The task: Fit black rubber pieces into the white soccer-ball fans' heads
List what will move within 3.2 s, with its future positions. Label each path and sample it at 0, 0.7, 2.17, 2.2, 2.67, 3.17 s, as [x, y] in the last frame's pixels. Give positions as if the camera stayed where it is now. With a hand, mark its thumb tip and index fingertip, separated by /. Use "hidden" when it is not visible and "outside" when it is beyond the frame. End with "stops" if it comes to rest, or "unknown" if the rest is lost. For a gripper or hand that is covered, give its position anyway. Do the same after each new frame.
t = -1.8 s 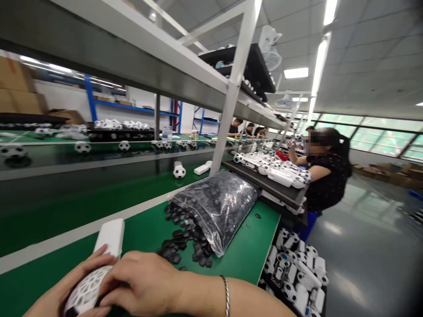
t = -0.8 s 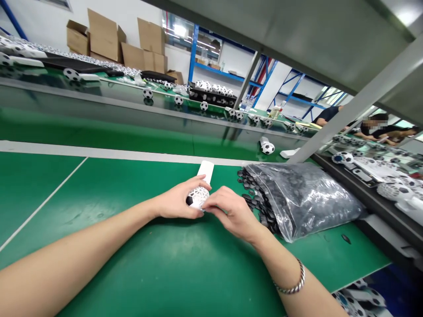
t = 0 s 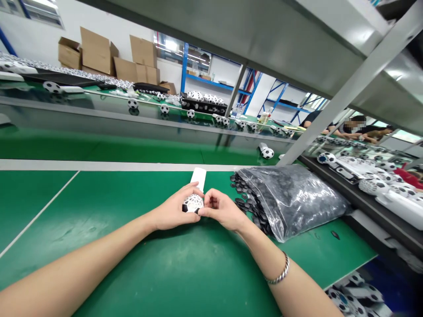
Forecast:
left hand: [198, 217]/[204, 200] [199, 213]/[203, 195] [188, 210]/[198, 192] [188, 210]/[198, 192] [189, 210]/[198, 192] [191, 213]/[198, 192]
right hand: [199, 213]/[208, 206] [232, 185]/[231, 184] [204, 204]/[198, 200] [204, 204]/[198, 200] [205, 203]/[201, 201] [199, 208]/[196, 209]

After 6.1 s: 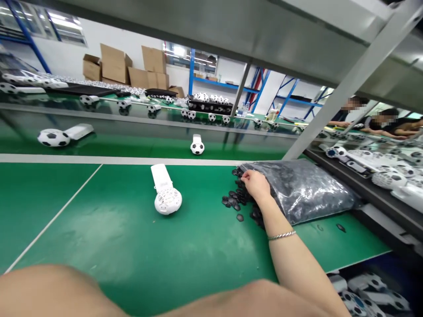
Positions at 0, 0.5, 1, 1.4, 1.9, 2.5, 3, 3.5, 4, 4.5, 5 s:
white soccer-ball handheld fan: [165, 193] [165, 193] [165, 193] [169, 192] [172, 195] [196, 186] [198, 187] [193, 185] stops
black rubber pentagon piece: hidden hidden hidden [229, 172] [223, 173] [201, 190] [201, 189] [196, 189] [192, 187] stops
right hand: [243, 178]/[242, 178] [241, 180]/[238, 180] [241, 177]/[237, 173] [232, 173]/[229, 172] [226, 174]/[223, 173] [205, 191]/[205, 191] [203, 191]/[205, 177] [238, 181]/[239, 180] [235, 178]/[234, 179] [239, 178]/[236, 178] [208, 187]/[206, 187]

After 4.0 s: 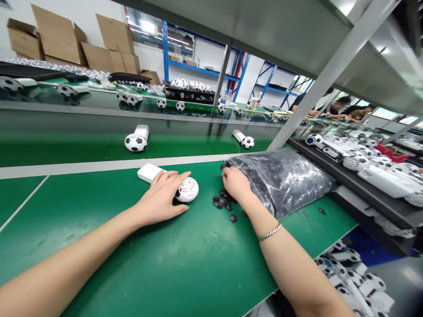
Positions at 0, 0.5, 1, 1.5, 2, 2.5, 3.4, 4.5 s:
black rubber pentagon piece: hidden hidden [193, 193] [189, 193] [188, 196] [180, 202] [177, 202] [171, 195]
black rubber pentagon piece: hidden hidden hidden hidden [223, 186] [208, 188] [207, 183] hidden
left hand: [185, 203]/[190, 174] [189, 202]/[191, 174] [192, 203]/[191, 174] [193, 198]/[190, 175] [194, 200]/[193, 178] [195, 209]/[197, 187] [192, 208]/[198, 190] [181, 202]/[192, 184]
right hand: [225, 175]/[223, 176] [229, 175]/[225, 174] [196, 193]/[194, 193] [190, 195]/[195, 183] [224, 186]/[226, 186] [210, 190]/[210, 191] [210, 185]/[206, 183] [201, 204]/[201, 201]

